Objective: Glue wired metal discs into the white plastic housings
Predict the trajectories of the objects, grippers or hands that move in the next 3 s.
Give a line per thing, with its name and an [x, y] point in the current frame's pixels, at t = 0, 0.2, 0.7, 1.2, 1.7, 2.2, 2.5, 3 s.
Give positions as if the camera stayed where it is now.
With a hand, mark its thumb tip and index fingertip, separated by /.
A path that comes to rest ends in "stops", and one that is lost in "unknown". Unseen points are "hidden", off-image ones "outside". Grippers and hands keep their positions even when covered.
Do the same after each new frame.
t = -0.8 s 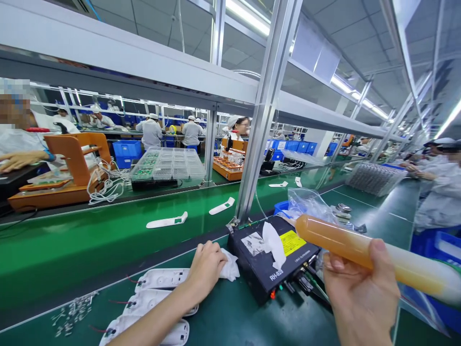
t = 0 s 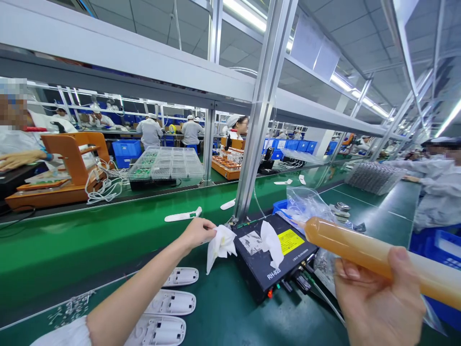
large glue syringe with green cap: [382, 258] [384, 259] [388, 262] [379, 263] [378, 274] [269, 312] [249, 302] [239, 289]
crumpled glue-stained white tissue: [221, 245] [220, 230] [214, 247] [210, 248] stops
left hand: [218, 229]/[215, 232] [213, 216]/[211, 219] [209, 240]/[205, 241] [177, 289]/[174, 280] [181, 293]/[183, 288] [193, 326]/[201, 323] [207, 296]/[223, 282] [215, 305]/[234, 287]
right hand: [381, 248]/[385, 252] [392, 249]/[393, 255] [401, 256]/[402, 260] [390, 252]/[389, 259] [372, 259]/[368, 260] [250, 291]/[250, 287] [235, 278]/[231, 278] [234, 317]/[234, 290]

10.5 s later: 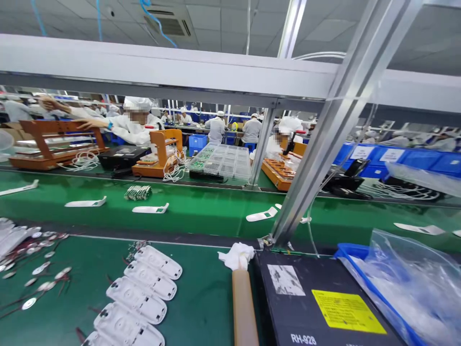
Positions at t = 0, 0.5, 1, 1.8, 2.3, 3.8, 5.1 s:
large glue syringe with green cap: [244, 309] [244, 309] [238, 339] [180, 290] [175, 290] [177, 295] [181, 293]
white wiping tissue: hidden hidden outside [228, 279] [204, 292] [215, 310] [202, 309]

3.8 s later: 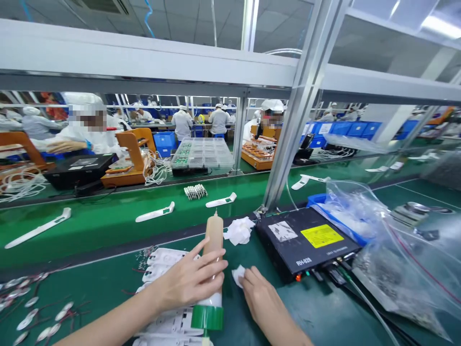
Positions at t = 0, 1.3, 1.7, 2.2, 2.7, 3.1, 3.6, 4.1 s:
large glue syringe with green cap: [212, 271] [212, 269] [210, 269] [208, 269] [207, 268] [212, 269] [235, 272] [228, 266]
white wiping tissue: [238, 276] [229, 279] [251, 258] [234, 255] [230, 240] [237, 244] [249, 237] [240, 237]
left hand: [215, 272]/[219, 276] [214, 275]/[221, 279] [212, 273]/[219, 278] [210, 271]/[218, 276] [211, 271]/[219, 275] [215, 272]/[221, 276] [241, 276]/[244, 280] [233, 274]/[239, 277]
right hand: [243, 272]/[236, 275] [242, 289]/[232, 279] [254, 248]/[255, 255] [241, 229]/[235, 226] [246, 222]/[244, 221] [256, 250]/[255, 250] [267, 237]/[258, 238] [247, 236]/[247, 234]

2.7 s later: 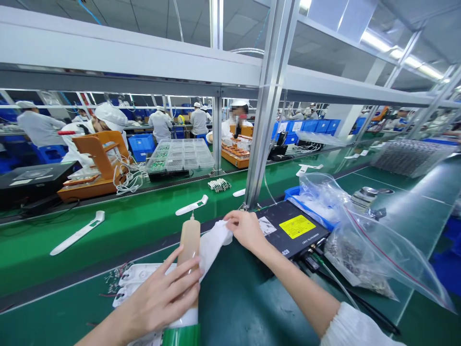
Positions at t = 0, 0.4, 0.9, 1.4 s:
large glue syringe with green cap: [187, 281] [192, 281] [218, 278] [210, 275]
white wiping tissue: [212, 245] [220, 248] [232, 239] [223, 240]
left hand: [189, 284]/[199, 287] [194, 284]/[201, 288] [223, 283]/[227, 286] [214, 283]/[221, 285]
right hand: [228, 224]/[226, 223] [239, 251]/[238, 251] [249, 237]/[241, 238] [230, 238]/[230, 236]

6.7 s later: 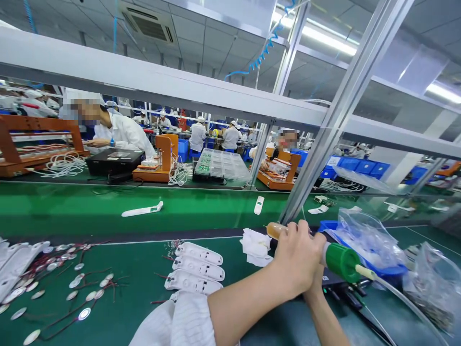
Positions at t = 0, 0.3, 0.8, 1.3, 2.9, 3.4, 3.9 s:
large glue syringe with green cap: [313, 249] [325, 250] [318, 253] [313, 255] hidden [323, 236] [284, 229]
left hand: [317, 248]/[322, 244] [250, 236]/[257, 229] [252, 243]/[251, 234] [252, 248]/[252, 250] unknown
right hand: [277, 230]/[275, 227] [294, 237]/[302, 233] [288, 240]/[297, 236] [284, 242]/[291, 238] unknown

